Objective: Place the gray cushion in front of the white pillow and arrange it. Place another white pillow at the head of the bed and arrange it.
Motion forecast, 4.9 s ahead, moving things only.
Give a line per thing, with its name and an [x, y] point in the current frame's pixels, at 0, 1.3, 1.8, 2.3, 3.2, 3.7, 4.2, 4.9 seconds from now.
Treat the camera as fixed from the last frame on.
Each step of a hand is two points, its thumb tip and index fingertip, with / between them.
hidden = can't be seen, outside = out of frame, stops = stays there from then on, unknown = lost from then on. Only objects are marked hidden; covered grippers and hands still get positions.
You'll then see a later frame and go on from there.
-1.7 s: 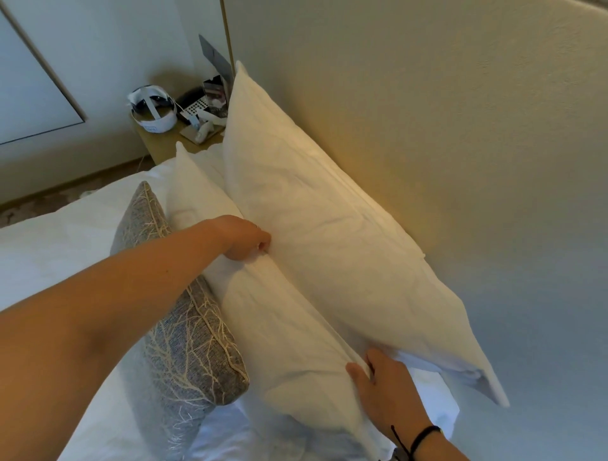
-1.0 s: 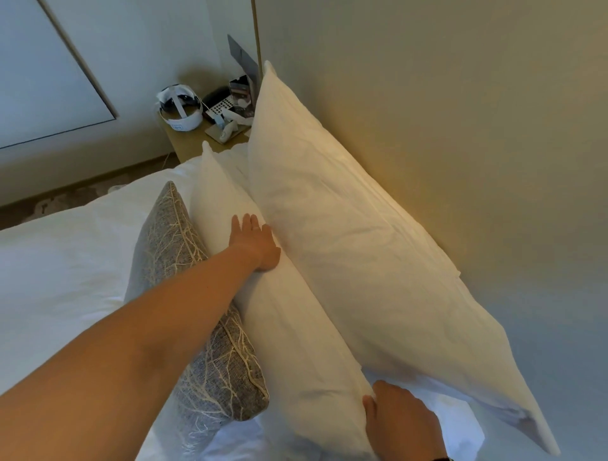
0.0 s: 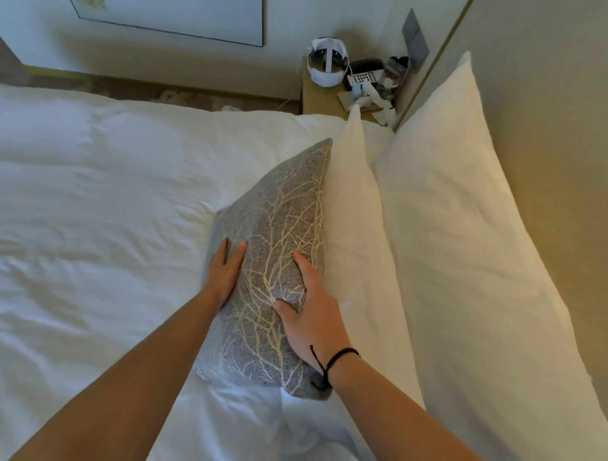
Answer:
small white pillow: [363, 276] [363, 276] [392, 303] [390, 313] hidden hidden hidden hidden
gray cushion with branch pattern: [268, 271] [318, 276] [317, 271] [321, 299] hidden hidden hidden hidden
left hand: [246, 240]/[229, 236] [365, 285]/[323, 236] [397, 363]/[349, 290] [423, 446]/[372, 362] outside unknown
right hand: [275, 298]/[295, 251] [395, 393]/[412, 341] outside outside unknown

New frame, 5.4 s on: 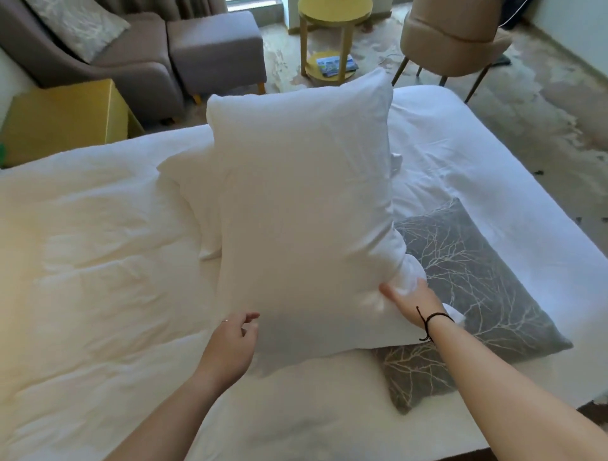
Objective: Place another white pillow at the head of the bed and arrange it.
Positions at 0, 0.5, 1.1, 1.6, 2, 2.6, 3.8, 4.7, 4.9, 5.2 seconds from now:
large white pillow: [306, 223] [303, 217] [259, 227] [280, 285] [284, 258] [286, 250] [281, 295] [181, 369] [190, 359] [181, 357]
left hand: [252, 324]/[260, 314] [286, 320]/[286, 306] [245, 300]/[220, 277] [223, 343]/[208, 325] [194, 293]/[180, 289] [229, 279]/[227, 300] [162, 317]/[136, 350] [66, 423]/[43, 425] [65, 409]/[42, 414] [46, 399]/[20, 420]
right hand: [379, 284]/[412, 282] [388, 282]/[394, 297] [216, 368]/[231, 391] [261, 263]/[266, 251] [251, 264]/[248, 239] [231, 242]/[236, 230] [246, 250]/[273, 236] [195, 364]/[194, 307] [232, 322]/[233, 296] [223, 283]/[242, 283]

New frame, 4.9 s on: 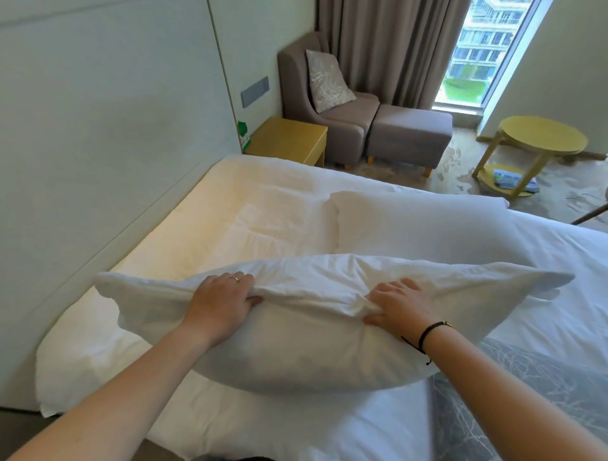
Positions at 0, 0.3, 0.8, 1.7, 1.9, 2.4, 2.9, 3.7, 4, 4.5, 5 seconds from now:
large white pillow: [318, 323] [314, 318] [294, 305] [162, 215] [156, 214] [151, 214] [144, 216] stops
small white pillow: [427, 230] [427, 230] [427, 230] [427, 230] [427, 230] [427, 230] [427, 230] [427, 230] [429, 235] [408, 249] [317, 298]
left hand: [259, 296]/[247, 290] [259, 283]/[242, 285] [219, 254]/[192, 256] [65, 179]/[61, 175] [65, 213]/[55, 219] [40, 197]/[24, 203] [172, 242]/[174, 226] [304, 293]/[307, 275] [305, 295]/[307, 278] [289, 274]/[288, 267] [238, 274]/[230, 274]
right hand: [361, 317]/[366, 302] [371, 287]/[384, 296] [333, 269]/[343, 267] [135, 140]/[155, 127] [102, 219]/[135, 203] [112, 229]/[135, 215] [208, 264]/[232, 257] [350, 274]/[349, 252] [357, 264]/[360, 255] [339, 269]/[341, 275] [217, 328]/[217, 329]

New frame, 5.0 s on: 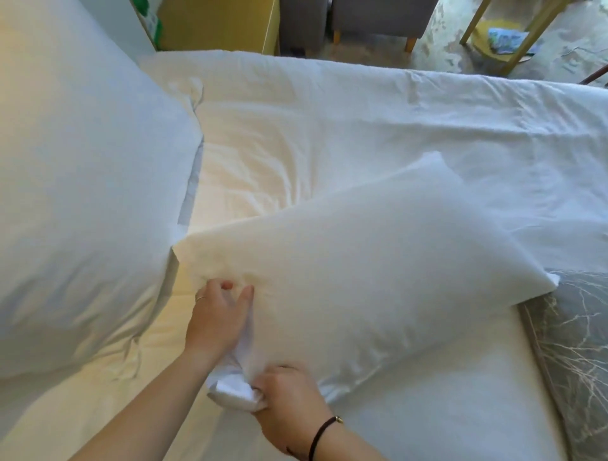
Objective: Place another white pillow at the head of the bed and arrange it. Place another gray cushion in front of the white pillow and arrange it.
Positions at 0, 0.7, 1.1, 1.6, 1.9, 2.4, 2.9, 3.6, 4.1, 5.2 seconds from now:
small white pillow: [366, 276] [351, 276] [371, 308] [429, 397] [435, 411] [393, 410] [174, 216] [153, 198] [170, 210] [169, 199]
gray cushion with branch pattern: [579, 356] [579, 356] [579, 356] [579, 356] [579, 356] [579, 356] [579, 356] [579, 356] [579, 356] outside
left hand: [249, 288]/[232, 286] [285, 216]/[270, 226] [307, 284]/[274, 287] [323, 404]/[275, 365] [292, 454]/[229, 435] [241, 448]/outside outside [13, 309]/[3, 349] outside [471, 380]/[473, 378]
right hand: [257, 402]/[255, 401] [352, 262]/[348, 243] [364, 301]/[372, 305] [399, 359]/[388, 288] [417, 373]/[421, 325] [433, 289]/[458, 315] [105, 57]/[129, 79] [64, 315]/[99, 240] [126, 313]/[163, 231] outside

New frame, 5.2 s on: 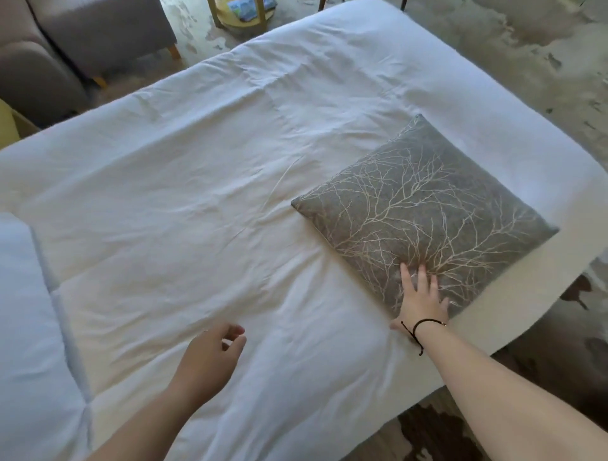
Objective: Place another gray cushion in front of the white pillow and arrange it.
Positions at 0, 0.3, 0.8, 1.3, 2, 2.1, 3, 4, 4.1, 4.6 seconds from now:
small white pillow: [29, 342] [29, 342] [29, 342] [29, 342] [29, 342] [29, 342] outside outside outside outside
gray cushion with branch pattern: [423, 217] [424, 216] [314, 293] outside outside outside outside outside outside outside
left hand: [242, 335]/[245, 332] [241, 349]/[244, 347] [135, 343]/[144, 339] outside outside outside outside outside outside outside
right hand: [392, 320]/[407, 264] [418, 295]/[404, 262] [250, 275]/[240, 277] outside outside outside outside outside outside outside

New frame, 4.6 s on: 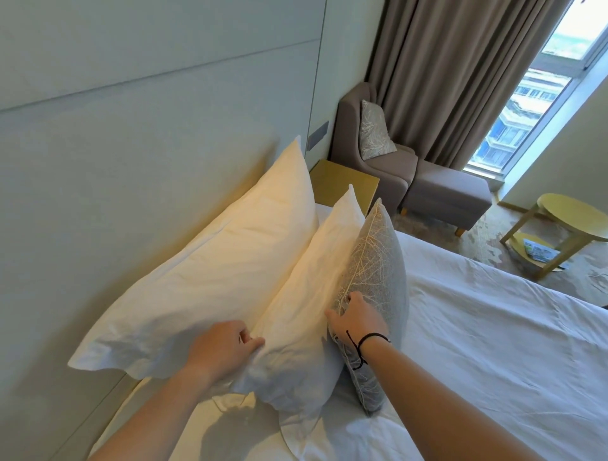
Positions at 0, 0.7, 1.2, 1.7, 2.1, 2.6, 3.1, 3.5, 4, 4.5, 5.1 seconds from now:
large white pillow: [223, 276] [235, 259] [225, 265] [223, 261] [220, 256] [224, 262] stops
small white pillow: [304, 309] [298, 301] [298, 301] [298, 301] [298, 301] [298, 301] [308, 291] [302, 300] [302, 310] [322, 298] [320, 283]
left hand: [263, 337]/[240, 349] [176, 298]/[155, 287] [144, 283]/[132, 293] [172, 299]/[154, 303] [164, 280]/[137, 288] [210, 289]/[201, 279] [284, 320]/[273, 331] [282, 327]/[264, 333] [247, 331]/[236, 345] [322, 256]/[323, 251] [361, 255]/[341, 261]
right hand: [328, 308]/[350, 296] [258, 242]/[240, 223] [217, 227]/[212, 227] [211, 221]/[214, 221] [223, 239]/[229, 239] [294, 233]/[277, 233] [328, 257]/[328, 259] [329, 259]/[324, 261] [357, 279]/[387, 262] [375, 290]/[389, 287] [384, 286]/[388, 286]

